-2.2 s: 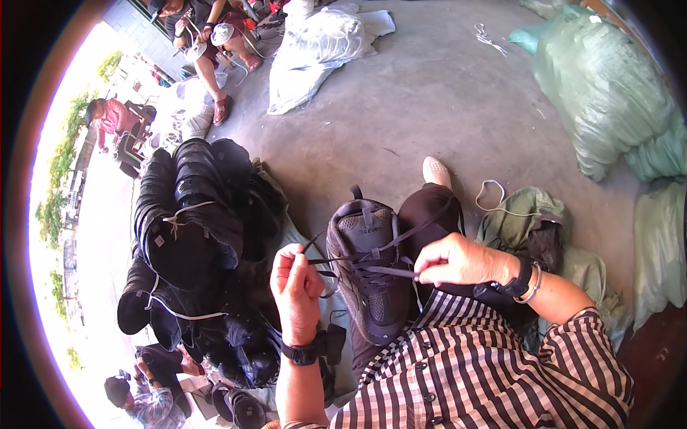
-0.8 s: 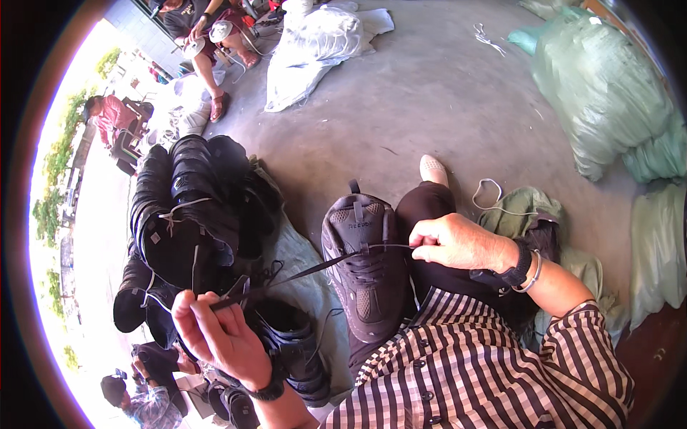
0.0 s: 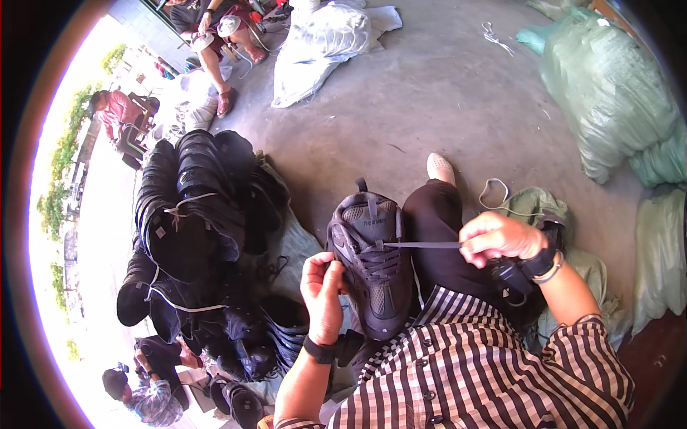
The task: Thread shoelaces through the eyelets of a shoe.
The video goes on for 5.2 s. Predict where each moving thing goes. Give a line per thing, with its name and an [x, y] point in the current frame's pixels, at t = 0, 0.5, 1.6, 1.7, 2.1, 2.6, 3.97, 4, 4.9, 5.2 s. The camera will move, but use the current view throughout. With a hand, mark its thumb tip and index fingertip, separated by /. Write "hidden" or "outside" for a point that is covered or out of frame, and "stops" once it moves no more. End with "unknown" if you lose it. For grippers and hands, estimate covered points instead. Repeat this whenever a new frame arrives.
left hand: [337, 265]/[331, 258] [279, 273]/[279, 265] [330, 268]/[326, 250] [318, 265]/[297, 241] [347, 263]/[355, 265] [337, 252]/[339, 252] [356, 245]/[352, 248] [357, 244]/[350, 246] [351, 252]/[361, 241] [350, 250]/[351, 241]
right hand: [468, 249]/[472, 259] [530, 211]/[528, 207] [419, 199]/[408, 189] [418, 199]/[409, 193] [420, 201]/[414, 192] [417, 241]/[421, 245] [407, 239]/[396, 232] [408, 236]/[395, 230] [412, 242]/[412, 238] [389, 218]/[397, 216]

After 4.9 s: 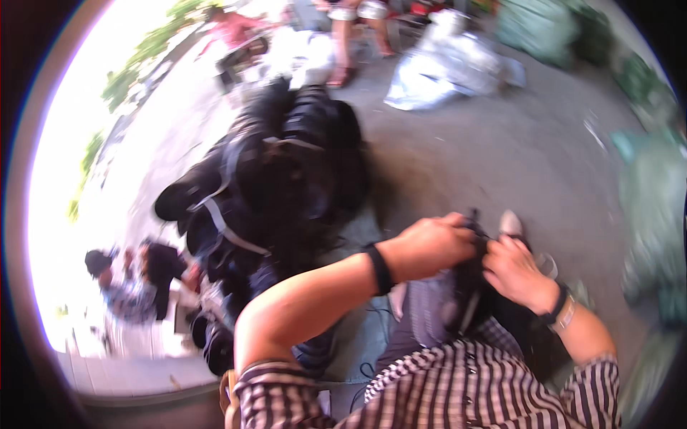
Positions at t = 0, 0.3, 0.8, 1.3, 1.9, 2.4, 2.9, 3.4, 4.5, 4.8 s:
dark grey sneaker upper: [449, 287] [460, 283] [463, 283] [461, 290] [449, 290] [453, 291] [464, 283] [458, 286] [456, 292] [459, 275]
dark grey flat shoelace: hidden [467, 270] [469, 273] [483, 274] [498, 272] [503, 273] [480, 275] [479, 275] [491, 285] [489, 281]
left hand: [448, 260]/[462, 255] [449, 259]/[455, 252] [456, 256]/[475, 246] [475, 272]/[481, 268] [478, 269]/[480, 267] [476, 267]/[479, 265] [468, 234]/[474, 233] [462, 267]/[467, 248] [479, 281]/[485, 269] [468, 309]/[471, 299]
right hand: [490, 275]/[492, 272] [496, 246]/[500, 248] [480, 282]/[485, 273] [496, 280]/[500, 275] [512, 278]/[520, 273] [517, 272]/[527, 269] [514, 295]/[521, 291] [491, 287]/[496, 267] [502, 294]/[501, 292] [512, 264]/[511, 258]

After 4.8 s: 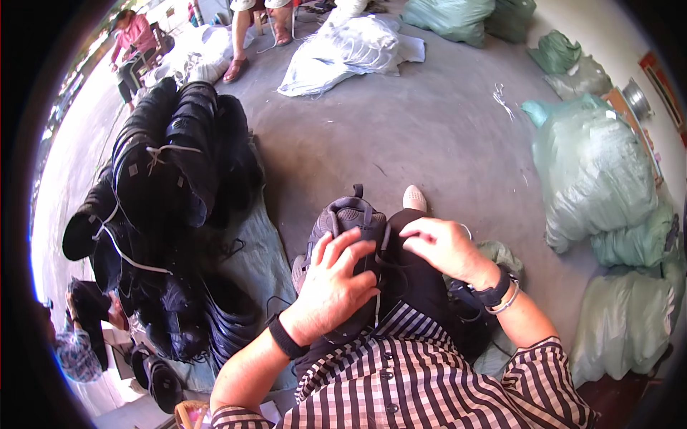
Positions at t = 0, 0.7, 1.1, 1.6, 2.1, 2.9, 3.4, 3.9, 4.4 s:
dark grey sneaker upper: [349, 263] [358, 259] [368, 272] [354, 268] [355, 275] [359, 274] [355, 271] [389, 275] [389, 275]
dark grey flat shoelace: [386, 263] [408, 251] [418, 249] [386, 251] [338, 264] [367, 259] [370, 244] [463, 241] [461, 227]
left hand: [369, 297]/[369, 287] [380, 301]/[378, 293] [359, 264]/[373, 241] [316, 249]/[329, 237] [316, 253]/[321, 243] [348, 261]/[343, 248] [324, 264]/[322, 257] [441, 256]/[440, 239] [377, 206]/[376, 228]
right hand: [409, 241]/[408, 235] [432, 263]/[426, 261] [636, 240]/[627, 245] [588, 216]/[584, 201] [337, 245]/[337, 242] [389, 255]/[386, 264] [524, 184]/[524, 181] [634, 194]/[636, 210] [652, 219]/[645, 222]

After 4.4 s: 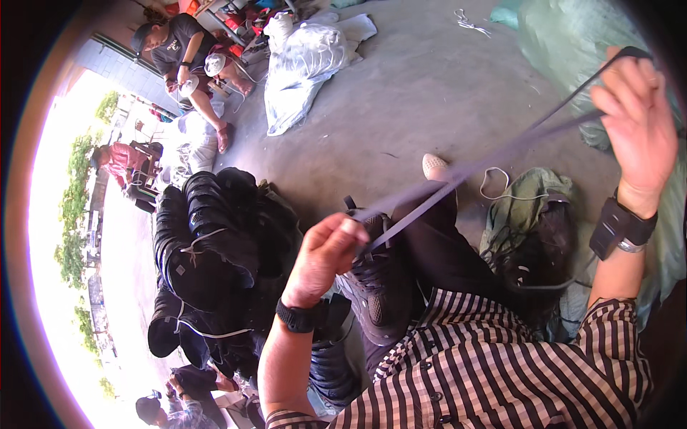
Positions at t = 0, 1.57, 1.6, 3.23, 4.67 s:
dark grey sneaker upper: [378, 279] [371, 275] [371, 274] [363, 284] [364, 286]
dark grey flat shoelace: [392, 227] [372, 261] [372, 261] hidden hidden
left hand: [350, 221]/[361, 239] [343, 278]/[347, 289] [345, 281]/[348, 292] [345, 250]/[342, 243] [344, 231]/[355, 234]

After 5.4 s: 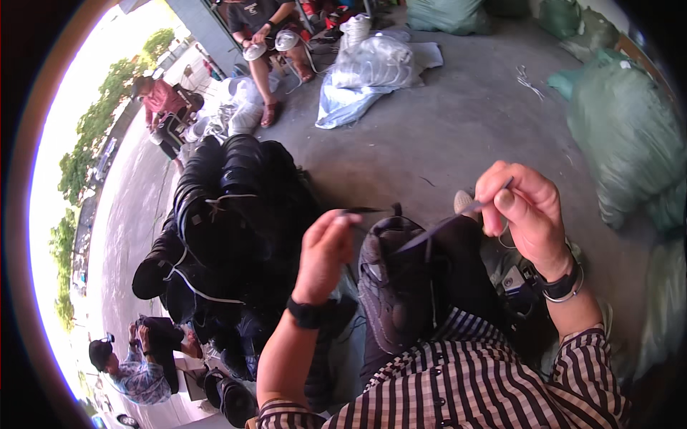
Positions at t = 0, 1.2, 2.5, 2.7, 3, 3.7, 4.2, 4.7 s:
dark grey flat shoelace: [403, 249] [395, 266] [402, 265] [403, 264] [401, 264] [397, 269] stops
left hand: [343, 216]/[358, 223] [231, 258]/[238, 252] [343, 245]/[340, 228] [356, 247]/[360, 244] [360, 249]/[366, 256] [369, 255]/[371, 265] [373, 252]/[371, 258] [372, 252]/[372, 264]
right hand: [502, 193]/[489, 197] [437, 246]/[439, 246] [434, 252]/[427, 243] [430, 252]/[430, 251] [415, 238]/[418, 237] [388, 243]/[385, 238] [391, 251]/[384, 246] [390, 246]/[389, 242]

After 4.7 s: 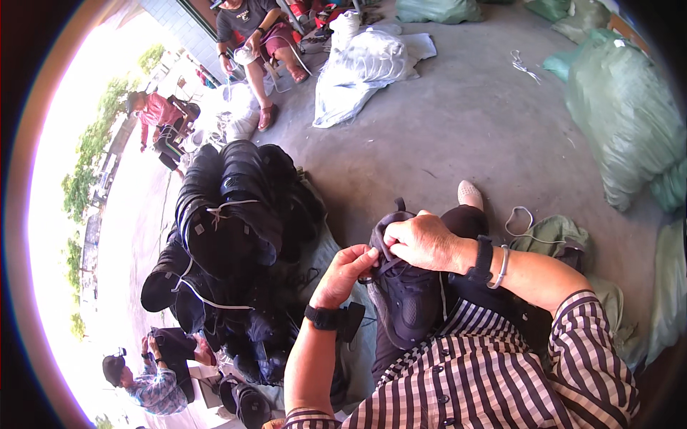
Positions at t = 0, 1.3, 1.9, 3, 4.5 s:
dark grey sneaker upper: [407, 283] [404, 279] [407, 279] [405, 280] [340, 315]
dark grey flat shoelace: [399, 268] [405, 260] [411, 260] [405, 268] [310, 312]
left hand: [376, 251]/[377, 263] [383, 268]/[374, 259] [379, 251]/[379, 266] [364, 234]/[359, 227] [311, 301]/[333, 282]
right hand: [393, 243]/[392, 239] [436, 269]/[440, 277] [450, 245]/[445, 257] [432, 268]/[441, 274] [403, 234]/[403, 228]

